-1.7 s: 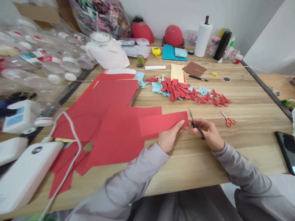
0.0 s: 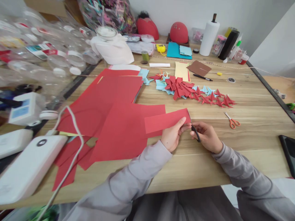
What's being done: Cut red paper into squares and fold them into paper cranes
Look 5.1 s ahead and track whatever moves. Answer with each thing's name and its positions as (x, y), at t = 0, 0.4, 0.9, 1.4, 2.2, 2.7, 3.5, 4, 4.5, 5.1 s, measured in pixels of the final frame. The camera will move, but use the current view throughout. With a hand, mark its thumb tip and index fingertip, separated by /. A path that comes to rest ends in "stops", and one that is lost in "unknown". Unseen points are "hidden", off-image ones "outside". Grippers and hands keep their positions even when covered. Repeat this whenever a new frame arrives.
small folded red paper: (167, 121) (168, 121) (168, 121) (174, 121) (185, 121) (189, 126) (189, 131) (193, 134) (194, 136) (193, 137)
black-handled scissors: (194, 128) (194, 128) (204, 119) (209, 114) (212, 116) stops
left hand: (188, 117)/(185, 120) (188, 117)/(185, 120) (188, 119)/(185, 120) (196, 127)/(192, 130) (194, 121)/(187, 115) (196, 125)/(192, 119) (185, 123)/(186, 123) (185, 121)/(185, 121) (188, 124)/(188, 122) (186, 124)/(188, 120)
right hand: (189, 134)/(188, 127) (189, 133)/(187, 127) (198, 121)/(202, 116) (210, 118)/(208, 119) (193, 135)/(196, 137) (193, 135)/(198, 137) (197, 126)/(198, 127) (197, 123)/(198, 123) (197, 125)/(197, 119) (197, 124)/(193, 119)

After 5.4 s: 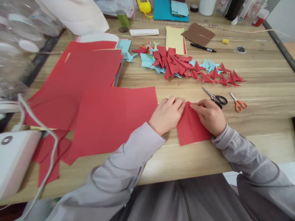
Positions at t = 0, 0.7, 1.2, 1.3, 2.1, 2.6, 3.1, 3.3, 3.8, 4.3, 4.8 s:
right hand: (196, 107)/(189, 107) (194, 111)/(186, 110) (194, 112)/(186, 111) stops

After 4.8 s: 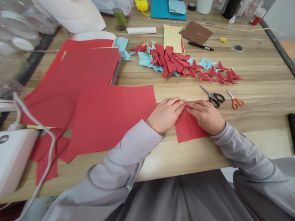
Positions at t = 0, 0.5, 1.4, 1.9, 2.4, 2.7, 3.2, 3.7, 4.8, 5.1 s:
small folded red paper: (189, 123) (189, 123) (189, 124) (189, 122) (186, 118) (188, 116) (190, 118) (187, 117) (189, 113) (190, 112)
left hand: (181, 111)/(188, 104) (179, 114)/(187, 110) (181, 115)/(186, 113) (180, 115)/(188, 112) (182, 108)/(186, 105) (189, 114)/(188, 107) (192, 111)/(189, 101) (191, 109)/(185, 96) (191, 118)/(188, 108) (192, 118)/(189, 109)
right hand: (194, 111)/(185, 110) (193, 110)/(186, 111) (187, 112)/(184, 108) (196, 120)/(194, 114) (191, 111)/(190, 109) (190, 112)/(188, 110) (193, 112)/(187, 110) (193, 110)/(187, 108) (195, 109)/(190, 105) (196, 110)/(190, 104)

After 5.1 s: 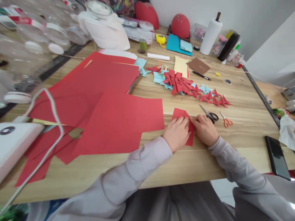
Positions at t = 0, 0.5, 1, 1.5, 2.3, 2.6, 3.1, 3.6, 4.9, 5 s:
small folded red paper: (189, 126) (189, 125) (184, 127) (183, 129) (184, 130) stops
left hand: (191, 131)/(189, 123) (190, 131)/(188, 120) (180, 119)/(178, 111) (180, 119)/(182, 111) (182, 123)/(185, 122) (181, 123)/(183, 122) (182, 123)/(184, 122) (181, 123)/(183, 122) (183, 119)/(184, 117) (182, 119)/(184, 117)
right hand: (194, 124)/(190, 119) (194, 115)/(189, 111) (190, 118)/(183, 114) (190, 119)/(183, 115) (189, 119)/(186, 111) (189, 120)/(185, 111) (188, 120)/(184, 111) (189, 118)/(186, 109) (187, 118)/(183, 112) (187, 118)/(184, 112)

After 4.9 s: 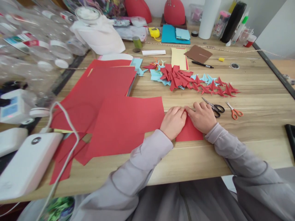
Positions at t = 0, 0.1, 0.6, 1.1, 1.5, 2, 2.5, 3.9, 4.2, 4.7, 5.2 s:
left hand: (185, 115)/(186, 112) (184, 115)/(186, 112) (178, 121)/(181, 117) (175, 123)/(178, 120) (184, 118)/(187, 114) (183, 117)/(185, 115) (176, 122)/(179, 119) (180, 119)/(181, 118) stops

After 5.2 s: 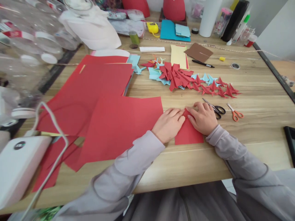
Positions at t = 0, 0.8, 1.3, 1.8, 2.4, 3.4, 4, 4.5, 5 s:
left hand: (181, 120)/(183, 118) (174, 129)/(176, 125) (180, 120)/(184, 117) (184, 120)/(185, 118) (184, 118)/(187, 114) (181, 116)/(185, 112) (183, 116)/(185, 117) (185, 117)/(189, 111) (182, 116)/(186, 106)
right hand: (188, 115)/(186, 108) (188, 116)/(185, 107) (188, 115)/(185, 108) (187, 115)/(186, 108) (188, 116)/(186, 108) (188, 115)/(184, 108) (200, 125)/(198, 120) (193, 121)/(193, 116) (192, 116)/(200, 115)

